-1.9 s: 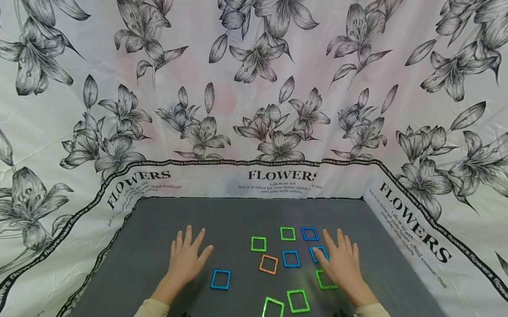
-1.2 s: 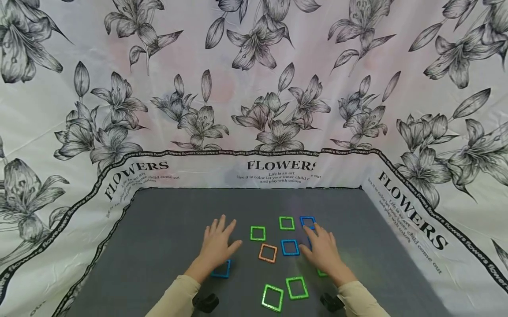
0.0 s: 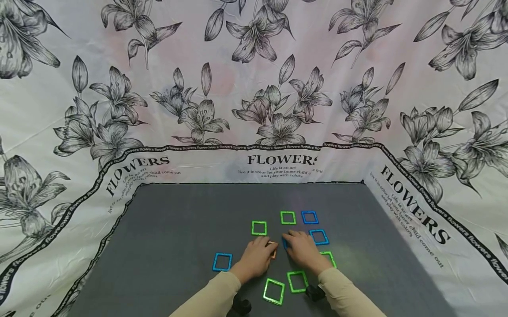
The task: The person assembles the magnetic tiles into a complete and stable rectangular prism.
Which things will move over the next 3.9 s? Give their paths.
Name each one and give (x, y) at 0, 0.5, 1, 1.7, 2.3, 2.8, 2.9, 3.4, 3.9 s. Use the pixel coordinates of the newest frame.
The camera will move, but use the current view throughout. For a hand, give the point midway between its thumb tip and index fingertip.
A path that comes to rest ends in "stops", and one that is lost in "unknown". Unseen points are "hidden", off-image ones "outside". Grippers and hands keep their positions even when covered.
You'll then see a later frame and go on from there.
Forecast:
orange square magnetic tile: (268, 249) (263, 252) stops
blue square magnetic tile: (291, 243) (286, 251) (280, 252) (276, 253) stops
right hand: (289, 241) (285, 249) (278, 251) (274, 251) stops

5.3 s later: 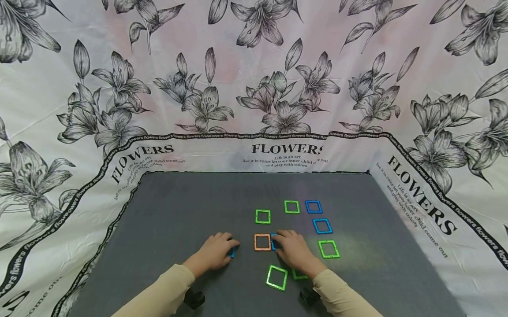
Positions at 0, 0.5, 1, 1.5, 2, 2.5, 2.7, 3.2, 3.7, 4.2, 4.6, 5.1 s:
orange square magnetic tile: (263, 242) (263, 242) (263, 242) (263, 242) (263, 242) (263, 242) (263, 242) (263, 242) (263, 242) (262, 241) (259, 240) (250, 236)
blue square magnetic tile: (279, 242) (279, 241) (279, 241) (280, 241) (279, 242) (279, 242) (279, 242) (279, 241) (279, 242) (278, 242) (275, 244) (257, 252)
blue square magnetic tile: (227, 249) (233, 243) (248, 236) (253, 236) (253, 237) (253, 238) (253, 238) (253, 238) (253, 238) (251, 235) (249, 232) (246, 228)
left hand: (240, 248) (244, 242) (257, 234) (260, 235) (261, 236) (261, 236) (261, 237) (260, 237) (261, 236) (260, 231) (255, 228) (247, 223)
right hand: (278, 242) (278, 243) (278, 242) (278, 241) (278, 242) (278, 241) (278, 241) (278, 241) (278, 241) (277, 241) (274, 244) (261, 250)

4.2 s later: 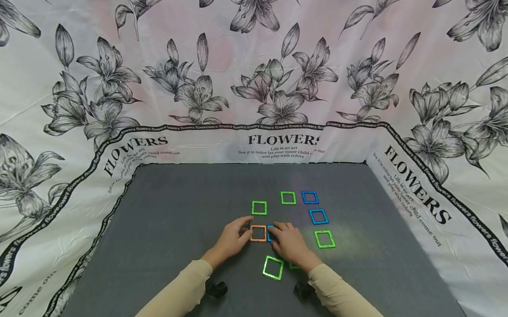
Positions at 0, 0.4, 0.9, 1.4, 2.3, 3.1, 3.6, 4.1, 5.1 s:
orange square magnetic tile: (258, 233) (255, 232) (247, 229) stops
blue square magnetic tile: (275, 233) (271, 236) (253, 244) (248, 246) stops
blue square magnetic tile: (247, 227) (245, 224) (243, 221) stops
left hand: (257, 223) (252, 221) (244, 216) stops
right hand: (273, 233) (270, 235) (257, 242) (254, 247) (253, 248) (264, 216) (259, 208) (259, 209) (264, 212)

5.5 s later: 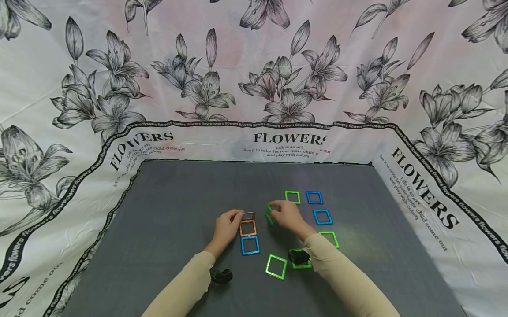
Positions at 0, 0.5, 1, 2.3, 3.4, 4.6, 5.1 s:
blue square magnetic tile: (250, 246) (250, 246) (250, 246) (250, 246) (250, 246) (255, 246) (261, 249)
green square magnetic tile: (270, 215) (264, 221) (259, 223) (257, 222) (257, 222) (262, 223) (267, 225)
green square magnetic tile: (276, 267) (276, 267) (276, 267) (276, 267) (276, 267) (278, 267) (267, 276)
left hand: (247, 212) (248, 211) (248, 211) (248, 210) (248, 210) (286, 273) (277, 279)
right hand: (274, 208) (270, 213) (265, 216) (261, 214) (261, 215) (266, 216) (272, 218)

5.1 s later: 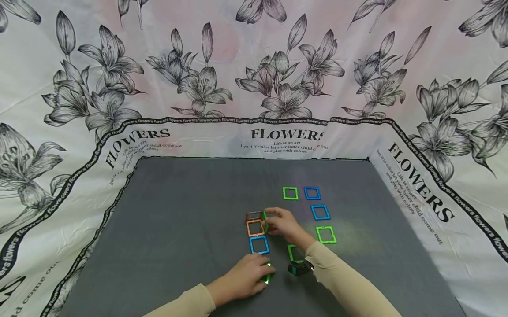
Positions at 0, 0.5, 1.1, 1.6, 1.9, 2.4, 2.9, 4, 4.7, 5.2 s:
green square magnetic tile: (265, 272) (239, 238) (236, 229) (235, 229) (240, 227) (245, 225) stops
left hand: (276, 275) (248, 227) (243, 217) (242, 217) (246, 218) (250, 217) stops

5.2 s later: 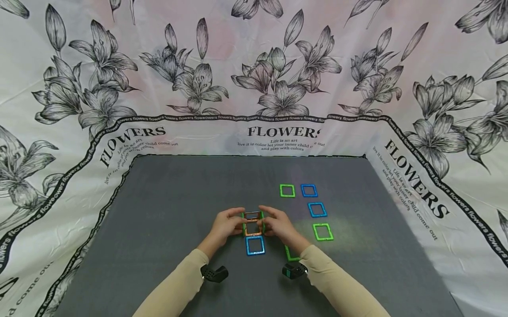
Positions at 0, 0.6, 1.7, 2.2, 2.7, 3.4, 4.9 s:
blue square magnetic tile: (255, 246) (255, 245) (255, 245) (255, 246) (257, 244) (267, 230) (268, 226)
blue square magnetic tile: (252, 216) (252, 215) (253, 215) (253, 216) (249, 215) (241, 218) (241, 223)
green square magnetic tile: (263, 223) (262, 223) (263, 223) (263, 222) (261, 220) (252, 213) (250, 215)
left hand: (249, 213) (249, 213) (258, 203) (262, 206) (259, 207) (249, 207) (245, 214)
right hand: (265, 212) (265, 213) (277, 232) (276, 240) (278, 238) (286, 215) (287, 192)

